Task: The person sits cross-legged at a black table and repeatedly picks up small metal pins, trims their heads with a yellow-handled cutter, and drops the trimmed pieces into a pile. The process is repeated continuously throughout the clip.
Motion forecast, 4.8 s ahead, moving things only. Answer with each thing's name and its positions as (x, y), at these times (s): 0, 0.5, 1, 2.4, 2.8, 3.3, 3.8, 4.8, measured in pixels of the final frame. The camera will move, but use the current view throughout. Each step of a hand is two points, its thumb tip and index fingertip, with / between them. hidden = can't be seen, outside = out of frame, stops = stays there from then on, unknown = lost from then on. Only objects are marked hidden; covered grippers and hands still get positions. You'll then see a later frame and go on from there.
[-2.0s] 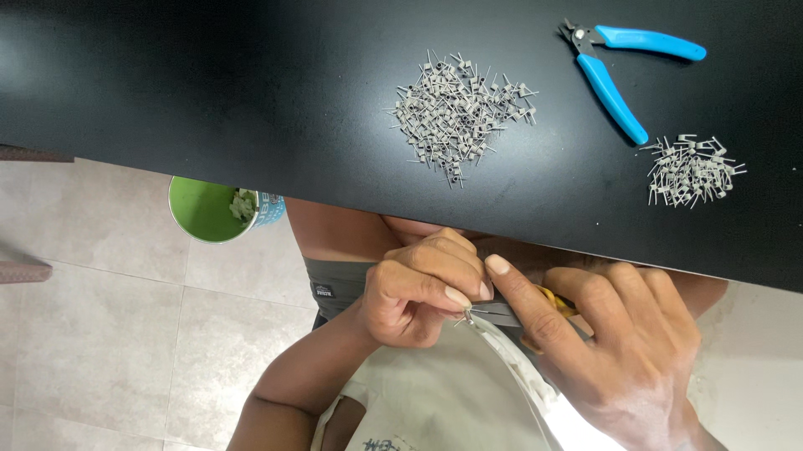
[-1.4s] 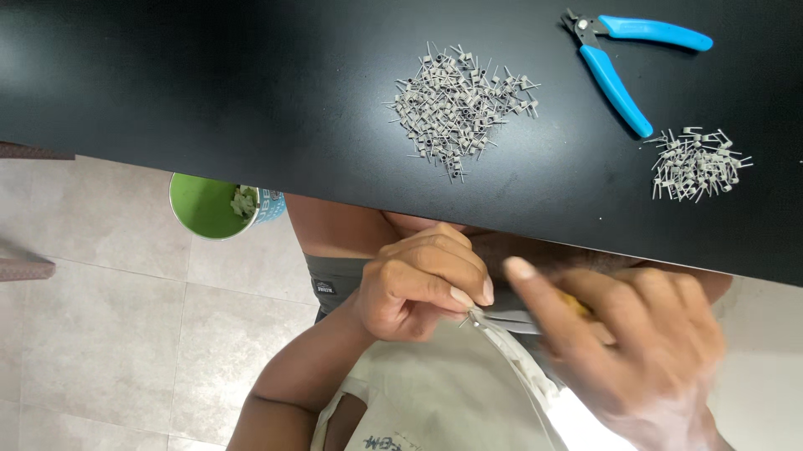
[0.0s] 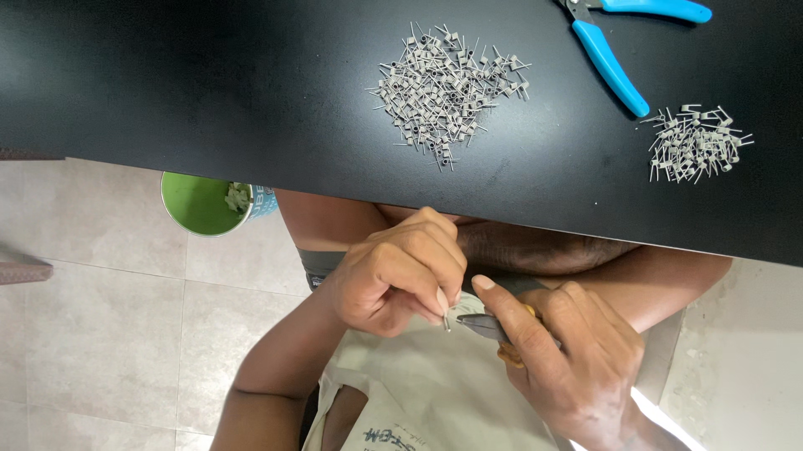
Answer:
yellow-handled pliers: (504, 332) (505, 346) (529, 341) (507, 295) (503, 305) (506, 310) (606, 307) (548, 198)
small yellow-handled screwdriver: (444, 319) (436, 355) (416, 271) (491, 247) (490, 254) (486, 259) (524, 248) (490, 333)
small metal spring pin: (447, 318) (439, 353) (459, 307) (484, 252) (482, 259) (479, 264) (514, 252) hidden
left hand: (440, 299)/(436, 305) (431, 339)/(434, 336) (452, 286)/(445, 302) (493, 241)/(471, 260) (490, 250)/(465, 264) (488, 253)/(459, 272) (485, 220)/(494, 254) (509, 343)/(506, 360)
right hand: (528, 308)/(485, 283) (517, 312)/(486, 298) (522, 310)/(509, 285) (483, 302)/(490, 265) (478, 309)/(485, 275) (480, 311)/(483, 272) (570, 309)/(569, 264) (543, 169)/(515, 145)

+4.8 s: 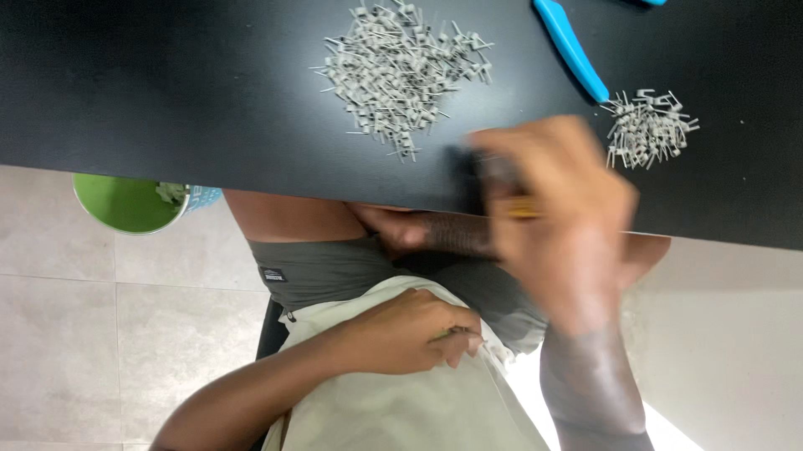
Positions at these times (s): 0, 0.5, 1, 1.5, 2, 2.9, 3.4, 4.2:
yellow-handled pliers: (512, 198) (466, 180) (606, 273) (541, 280) (479, 288) (489, 290) (489, 289) (541, 396)
small yellow-handled screwdriver: (454, 331) (440, 321) (463, 269) (438, 253) (419, 265) (423, 264) (412, 270) outside
small metal spring pin: hidden hidden (523, 249) (470, 236) (449, 250) (450, 253) (453, 254) outside
left hand: (474, 341)/(471, 357) (469, 329)/(454, 347) (487, 286)/(518, 230) (456, 264)/(461, 246) (436, 266)/(441, 259) (437, 263)/(446, 255) (444, 258)/(439, 272) (465, 438)/outside
right hand: (506, 166)/(477, 142) (462, 171)/(456, 153) (517, 254)/(536, 246) (513, 286)/(532, 259) (453, 290)/(453, 253) (460, 293)/(453, 269) (458, 290)/(458, 271) (538, 388)/(500, 359)

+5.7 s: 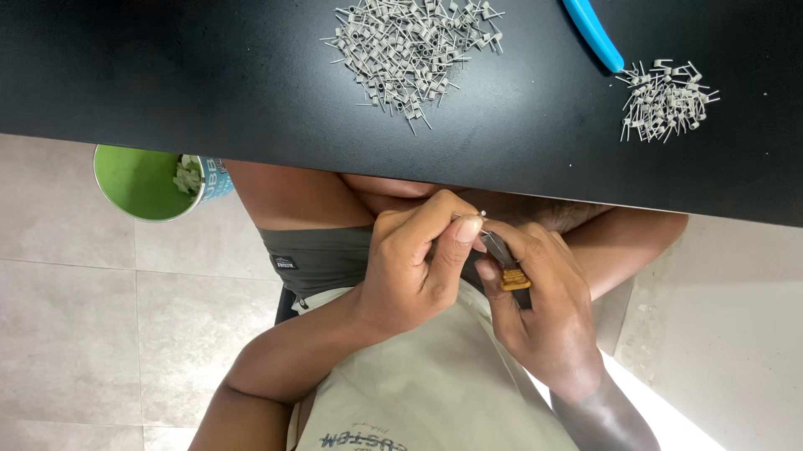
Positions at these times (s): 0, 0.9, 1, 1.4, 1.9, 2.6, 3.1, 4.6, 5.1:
yellow-handled pliers: (511, 271) (540, 259) (539, 256) (536, 252) (540, 241) (525, 264) (488, 282) (527, 287) (487, 291)
small yellow-handled screwdriver: (481, 217) (464, 254) (466, 251) (468, 236) (474, 212) (459, 232) (426, 243) (432, 281) (432, 283)
small metal spring pin: (482, 223) (492, 227) (493, 224) (485, 209) (484, 198) (463, 232) (429, 245) (433, 279) (433, 278)
left hand: (465, 223)/(473, 238) (485, 207)/(484, 265) (489, 209)/(484, 265) (461, 206)/(481, 214) (469, 220)/(476, 201) (446, 230)/(454, 223) (412, 237)/(427, 229) (424, 274)/(432, 270) (411, 266)/(425, 275)
right hand: (486, 259)/(480, 226) (513, 249)/(505, 232) (515, 245)/(506, 227) (513, 240)/(510, 226) (535, 231)/(510, 214) (541, 236)/(507, 205) (496, 263)/(474, 213) (550, 248)/(503, 217) (513, 261)/(462, 233)

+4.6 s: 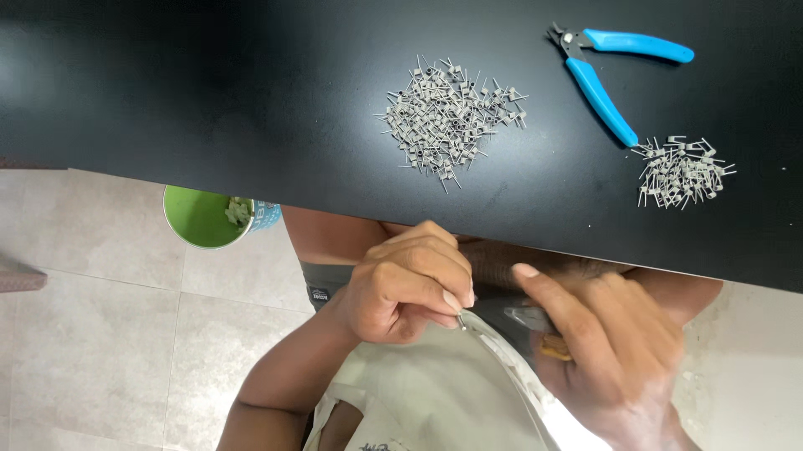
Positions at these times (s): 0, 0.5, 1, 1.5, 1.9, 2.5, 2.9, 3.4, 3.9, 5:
yellow-handled pliers: (547, 335) (510, 336) (500, 340) (493, 352) (495, 364) (527, 321) (507, 302) (502, 301) (506, 311) (690, 320)
small yellow-handled screwdriver: (459, 321) (459, 323) (443, 327) (424, 364) (428, 381) (492, 234) (495, 250) (492, 253) (492, 260) (497, 316)
small metal spring pin: (460, 319) (460, 318) (447, 320) (426, 363) (430, 380) (494, 242) (496, 256) (492, 259) (494, 266) (559, 209)
left hand: (452, 314)/(460, 312) (442, 306)/(453, 315) (431, 305)/(433, 312) (423, 349)/(423, 344) (430, 366)/(429, 360) (495, 227)/(472, 250) (494, 240)/(475, 263) (491, 244)/(472, 264) (491, 253)/(467, 269) (543, 194)/(521, 186)
right hand: (569, 300)/(525, 269) (535, 309)/(488, 280) (527, 308)/(480, 287) (498, 322)/(471, 309) (499, 322)/(476, 318) (498, 324)/(497, 288) (480, 309)/(483, 274) (477, 305)/(482, 276) (479, 311)/(480, 285) (652, 317)/(657, 272)

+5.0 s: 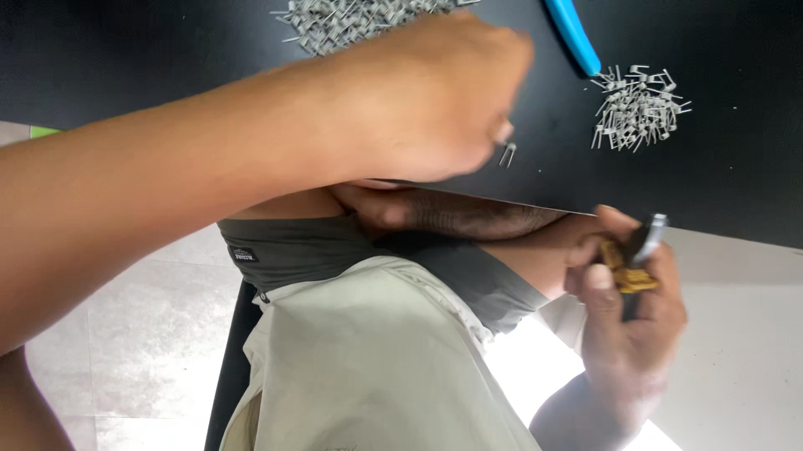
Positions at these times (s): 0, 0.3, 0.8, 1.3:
yellow-handled pliers: (636, 268) (642, 256) (556, 174) (443, 148)
small yellow-handled screwdriver: (437, 275) (439, 292) (410, 255) (403, 270)
small metal spring pin: (381, 103) (381, 103) (381, 103) (394, 121)
left hand: (495, 128)/(469, 117) (491, 296)/(444, 323) (428, 254)/(421, 271) (424, 269)/(422, 284)
right hand: (600, 267)/(606, 217) (587, 210)/(613, 229) (552, 123)/(524, 100) (416, 118)/(436, 127)

